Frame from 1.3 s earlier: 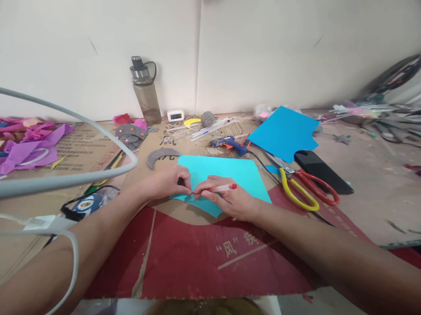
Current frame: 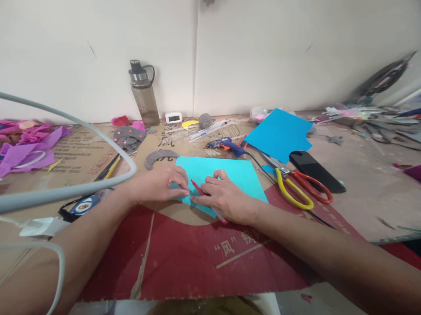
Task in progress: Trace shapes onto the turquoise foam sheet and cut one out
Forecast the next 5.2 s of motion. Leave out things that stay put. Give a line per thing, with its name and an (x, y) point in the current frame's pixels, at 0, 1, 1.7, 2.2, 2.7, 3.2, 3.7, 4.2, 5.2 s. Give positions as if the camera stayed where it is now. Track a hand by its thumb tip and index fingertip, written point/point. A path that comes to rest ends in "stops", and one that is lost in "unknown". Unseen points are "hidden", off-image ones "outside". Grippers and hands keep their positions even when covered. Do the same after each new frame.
white pen with red tip and cap: (209, 201) (219, 187) (216, 189) (215, 189) (214, 190) (213, 192) (212, 193) (210, 193) (209, 191)
left hand: (191, 196)/(190, 198) (190, 207)/(189, 212) (191, 199)/(185, 206) (192, 196)/(184, 206) (193, 196)/(180, 206) (191, 195)/(181, 205) stops
right hand: (204, 200)/(195, 200) (206, 188)/(203, 196) (203, 191)/(203, 199) (202, 192)/(202, 199) (200, 193)/(200, 200) (199, 195)/(199, 201) (198, 197)/(197, 202) stops

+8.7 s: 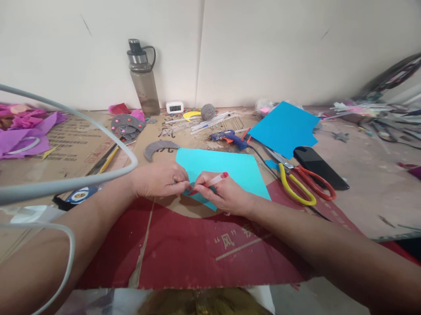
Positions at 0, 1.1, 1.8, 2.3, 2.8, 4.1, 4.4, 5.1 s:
white pen with red tip and cap: (210, 183) (207, 184) (206, 185) (207, 185) (209, 184) (217, 174) (208, 173) (205, 173)
left hand: (190, 185)/(179, 198) (189, 185)/(178, 197) (190, 185)/(177, 198) (190, 185)/(178, 198) (189, 185)/(178, 198) (190, 186)/(181, 197) (190, 185)/(179, 195) (192, 178)/(184, 188)
right hand: (195, 187)/(194, 194) (192, 188)/(193, 194) (192, 188)/(192, 193) (192, 190)/(192, 195) (194, 188)/(196, 195) (206, 171)/(197, 171) (195, 183)/(194, 172) (193, 189)/(195, 172)

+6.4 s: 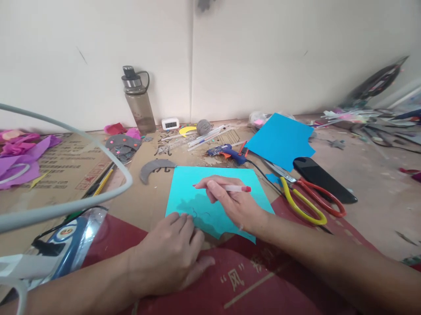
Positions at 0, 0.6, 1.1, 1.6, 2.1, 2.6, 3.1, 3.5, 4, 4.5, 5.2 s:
white pen with red tip and cap: (224, 187) (219, 197) (217, 199) (217, 200) (217, 201) (218, 198) (216, 200) (214, 199) (212, 200) (210, 201) (207, 200)
right hand: (207, 181)/(197, 191) (203, 196)/(204, 205) (201, 199)/(201, 208) (200, 200)/(200, 209) (201, 201)/(201, 211) (201, 199)/(200, 207) (200, 200)/(201, 209) (197, 200)/(198, 207) (194, 201)/(196, 208) (193, 202)/(196, 208) (190, 201)/(191, 207)

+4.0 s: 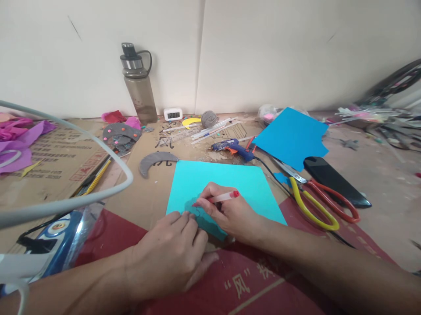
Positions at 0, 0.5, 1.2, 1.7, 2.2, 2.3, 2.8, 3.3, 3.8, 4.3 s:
white pen with red tip and cap: (217, 199) (215, 199) (212, 198) (210, 198) (209, 196) (208, 196) (207, 199) (206, 201) (219, 197) (208, 198)
left hand: (215, 256)/(199, 242) (215, 255)/(200, 241) (214, 255)/(202, 239) (215, 256)/(201, 240) (214, 256)/(203, 239) (214, 255)/(203, 238) (214, 255)/(203, 238) (213, 254)/(203, 236) (213, 252)/(200, 242) (210, 248)/(197, 235)
right hand: (198, 199)/(199, 207) (196, 200)/(199, 207) (193, 199)/(194, 206) (192, 198)/(193, 205) (191, 197)/(192, 204) (190, 198)/(192, 204) (189, 199)/(192, 205) (189, 201)/(193, 208) (203, 196)/(195, 192) (191, 211)/(192, 188)

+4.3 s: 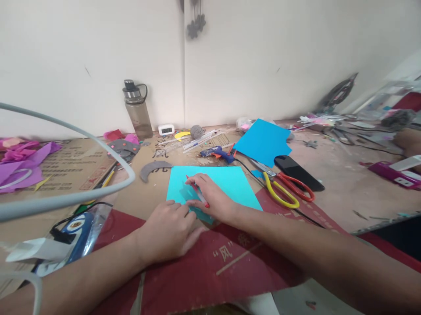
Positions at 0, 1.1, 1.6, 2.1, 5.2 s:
white pen with red tip and cap: (199, 192) (201, 194) (199, 194) (217, 196) (201, 206)
left hand: (202, 229)/(192, 222) (187, 203)/(184, 197) (187, 201)/(183, 195) (193, 190)/(186, 184) (189, 197)/(186, 192)
right hand: (185, 203)/(186, 186) (187, 206)/(188, 190) (188, 205)/(189, 189) (198, 192)/(199, 196) (183, 210)/(188, 214)

